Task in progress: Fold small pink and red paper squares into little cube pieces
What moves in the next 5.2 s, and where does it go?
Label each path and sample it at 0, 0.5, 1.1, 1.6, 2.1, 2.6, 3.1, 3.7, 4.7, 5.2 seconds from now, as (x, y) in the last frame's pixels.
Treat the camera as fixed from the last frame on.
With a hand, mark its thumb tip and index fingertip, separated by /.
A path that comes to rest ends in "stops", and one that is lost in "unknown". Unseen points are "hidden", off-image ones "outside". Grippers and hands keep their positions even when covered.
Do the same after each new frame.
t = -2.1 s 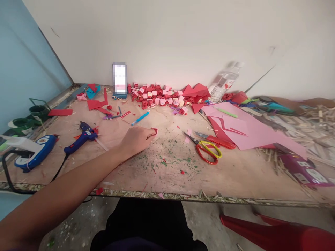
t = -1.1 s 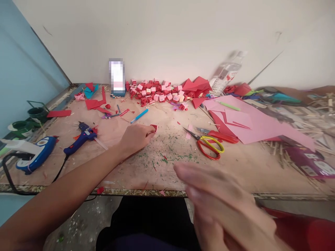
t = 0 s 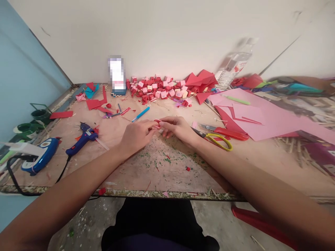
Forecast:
small pink paper cube: (157, 123) (157, 126) (160, 128) (161, 129) (161, 128) (157, 122) (157, 123) (154, 122) (157, 122) (157, 122)
left hand: (155, 129)/(158, 126) (157, 129)/(157, 123) (161, 133)/(161, 125) (162, 132)/(162, 127) (163, 131)/(161, 127) (159, 122)/(154, 123) (160, 122)/(156, 124) (155, 119)/(152, 120) (161, 127)/(157, 122) (161, 126)/(157, 122)
right hand: (157, 124)/(154, 124) (157, 125)/(155, 124) (163, 131)/(162, 135) (161, 129)/(161, 136) (161, 129)/(160, 135) (160, 130)/(154, 115) (155, 127)/(153, 122) (156, 129)/(153, 114) (156, 126)/(156, 122) (154, 126)/(157, 123)

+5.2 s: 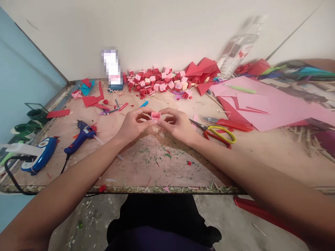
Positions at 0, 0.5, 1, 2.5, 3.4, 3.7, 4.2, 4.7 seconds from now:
small pink paper cube: (156, 116) (156, 114) (158, 115) (154, 117) (147, 115) stops
red folded paper square: (203, 89) (203, 89) (203, 89) (203, 89) (203, 89) (203, 87) (205, 85) (219, 80)
left hand: (160, 120)/(156, 116) (161, 118)/(158, 116) (163, 116)/(158, 115) (157, 122)/(151, 116) (149, 119)/(149, 111) (148, 115)/(150, 110) (149, 118)/(153, 113) (150, 116)/(150, 114)
right hand: (153, 121)/(156, 118) (153, 119)/(156, 118) (155, 120)/(156, 118) (153, 123)/(153, 118) (168, 107)/(164, 107) (198, 87)/(199, 81) (203, 90)/(206, 84) (225, 84)/(219, 81)

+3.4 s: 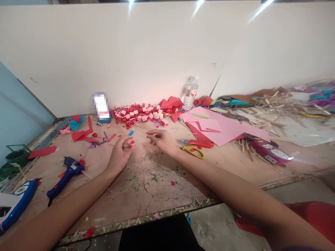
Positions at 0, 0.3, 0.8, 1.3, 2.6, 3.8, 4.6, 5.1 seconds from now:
red folded paper square: (175, 116) (175, 116) (174, 115) (182, 112) (140, 148) (138, 148) (137, 149) (137, 147)
left hand: (133, 146)/(133, 139) (133, 143)/(134, 138) (134, 145)/(136, 140) (134, 144)/(135, 141) (131, 153)/(137, 152) (136, 147)/(134, 156) (140, 155)/(136, 158) (131, 151)/(131, 146)
right hand: (148, 135)/(145, 135) (169, 117)/(169, 113) (174, 118)/(175, 114) (186, 114)/(182, 112) (139, 146)/(139, 150) (136, 145)/(140, 152) (135, 150)/(135, 154) (139, 141)/(139, 149)

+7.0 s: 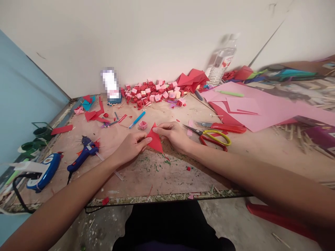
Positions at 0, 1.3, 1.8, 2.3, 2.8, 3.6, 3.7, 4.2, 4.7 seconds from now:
red folded paper square: (155, 139) (145, 128) (146, 131) (146, 126) (151, 126) (154, 127) (154, 127) (150, 125) (152, 131)
left hand: (152, 138)/(142, 148) (145, 127)/(141, 138) (147, 130)/(141, 136) (147, 130)/(140, 138) (145, 131)/(139, 131) (150, 138)/(151, 132) (152, 139)/(151, 132) (147, 133)/(150, 135) (148, 131)/(145, 124)
right hand: (151, 129)/(155, 135) (146, 133)/(151, 140) (148, 133)/(144, 126) (147, 136)/(145, 133) (150, 130)/(149, 131) (151, 134)/(149, 130) (149, 135)/(147, 131) (147, 137)/(142, 130) (147, 132)/(145, 131)

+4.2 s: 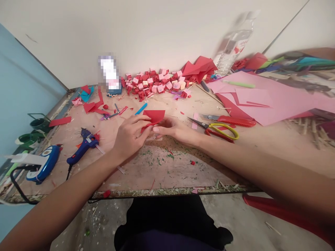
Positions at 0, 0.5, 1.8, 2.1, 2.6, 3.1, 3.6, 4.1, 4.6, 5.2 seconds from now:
red folded paper square: (153, 117) (155, 124) (157, 124) (157, 124) (156, 126) (156, 128) (158, 129) (158, 132) (159, 132) (156, 128)
left hand: (150, 126)/(154, 128) (152, 124)/(148, 116) (155, 126)/(152, 132) (154, 126)/(153, 132) (152, 124)/(150, 135) (151, 125)/(145, 138) stops
right hand: (150, 129)/(144, 122) (151, 124)/(148, 124) (151, 125)/(150, 128) (151, 125)/(151, 129) (151, 127)/(153, 132) (152, 122)/(156, 132) (156, 117)/(157, 129) (158, 114)/(160, 127) (161, 110)/(159, 126) (153, 123)/(154, 136)

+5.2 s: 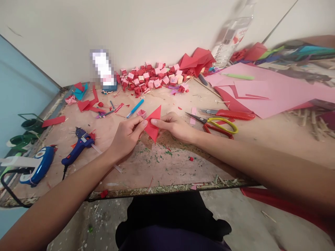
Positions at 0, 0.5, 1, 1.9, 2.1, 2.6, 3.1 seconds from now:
red folded paper square: (153, 125) (151, 122) (149, 120) (145, 114) (143, 114) (148, 115) (152, 127)
left hand: (146, 122)/(140, 136) (144, 120)/(140, 134) (143, 118)/(139, 133) (141, 112)/(135, 129) (139, 111)/(135, 127) (140, 113)/(143, 115) (150, 120)/(145, 127)
right hand: (149, 120)/(151, 133) (146, 126)/(152, 137) (146, 132)/(149, 139) (147, 133)/(150, 139) (147, 134)/(151, 139) (151, 111)/(152, 126) (149, 122)/(157, 129)

